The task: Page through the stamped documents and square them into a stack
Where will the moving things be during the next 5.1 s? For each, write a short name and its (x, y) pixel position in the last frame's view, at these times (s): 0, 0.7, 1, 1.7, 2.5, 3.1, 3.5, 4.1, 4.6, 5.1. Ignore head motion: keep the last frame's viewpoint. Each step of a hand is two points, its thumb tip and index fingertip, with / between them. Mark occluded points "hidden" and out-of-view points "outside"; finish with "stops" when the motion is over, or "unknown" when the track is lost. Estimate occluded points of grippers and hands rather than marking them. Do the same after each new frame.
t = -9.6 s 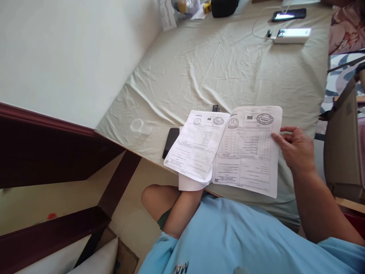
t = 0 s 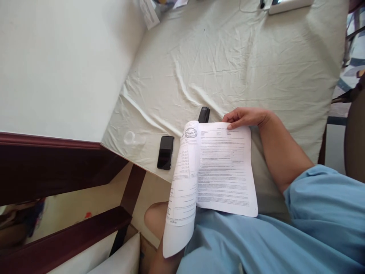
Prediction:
stack of stamped white paper documents: (208, 171) (205, 168) (209, 170) (217, 172) (214, 173) (216, 170) (220, 167) (217, 168) stops
right hand: (228, 131)/(223, 131) (226, 131)/(224, 130) (225, 130)/(223, 130) (225, 107)/(225, 129) (224, 135)/(220, 132) (219, 135)/(219, 135) (213, 128)/(213, 130) (213, 127)/(212, 129) (211, 127)/(211, 126) (214, 127)/(213, 126)

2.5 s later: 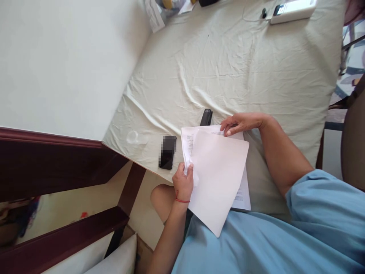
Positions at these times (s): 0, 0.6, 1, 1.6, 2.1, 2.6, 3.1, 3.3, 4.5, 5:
stack of stamped white paper documents: (216, 174) (216, 170) (221, 167) (218, 169) (216, 169) (217, 169) (217, 169) (216, 169) (220, 170) (225, 171)
left hand: (190, 165)/(187, 172) (194, 168)/(193, 173) (196, 168)/(198, 171) (189, 170)/(196, 173) (186, 171)/(195, 172) (188, 169)/(194, 173) (189, 170)/(192, 176) (188, 170)/(191, 176) (192, 170)/(194, 167) (202, 168)/(200, 166)
right hand: (226, 136)/(221, 134) (221, 136)/(220, 137) (215, 130)/(215, 131) (215, 128)/(214, 131) (213, 128)/(213, 127) (216, 129)/(215, 128) (213, 131)/(213, 131) (213, 130)/(213, 132) (223, 129)/(225, 127) (227, 132)/(226, 129)

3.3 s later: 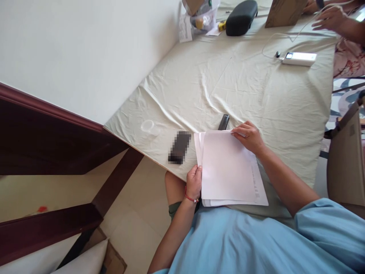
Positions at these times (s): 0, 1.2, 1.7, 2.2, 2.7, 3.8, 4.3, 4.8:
stack of stamped white paper documents: (229, 168) (232, 170) (236, 172) (234, 170) (230, 170) (224, 150) (233, 177) (239, 173)
left hand: (202, 166)/(202, 173) (205, 167)/(205, 165) (213, 167)/(210, 165) (208, 165)/(207, 166) (204, 160)/(205, 161) (206, 165)/(207, 158) (211, 162)/(208, 146) (214, 170)/(213, 169)
right hand: (233, 133)/(231, 135) (241, 134)/(241, 133) (243, 136)/(241, 134) (242, 135)/(239, 134) (228, 134)/(229, 137) (243, 152)/(235, 145) (244, 155)/(234, 151) unknown

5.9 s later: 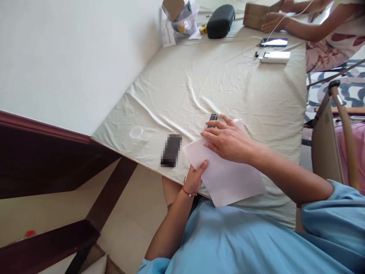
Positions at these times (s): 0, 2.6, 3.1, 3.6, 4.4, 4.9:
stack of stamped white paper documents: (226, 166) (224, 166) (225, 167) (227, 169) (226, 157) (216, 158)
right hand: (205, 140)/(200, 135) (242, 144)/(245, 151) (224, 134)/(211, 128) (224, 135)/(215, 126) (244, 142)/(243, 147) (227, 133)/(232, 140)

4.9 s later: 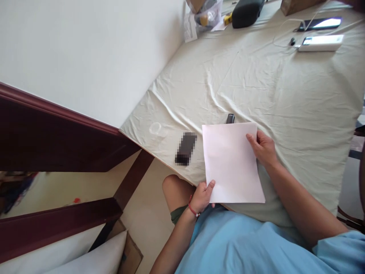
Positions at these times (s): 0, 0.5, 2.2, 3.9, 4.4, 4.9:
stack of stamped white paper documents: (232, 163) (237, 164) (238, 173) hidden (242, 160) (241, 160)
left hand: (217, 180)/(219, 193) (216, 180)/(218, 188) (224, 184)/(220, 188) unknown
right hand: (247, 136)/(252, 144) (255, 132)/(257, 136) (267, 129)/(269, 132) (276, 146)/(269, 151) (259, 133)/(263, 128) (264, 131)/(266, 130)

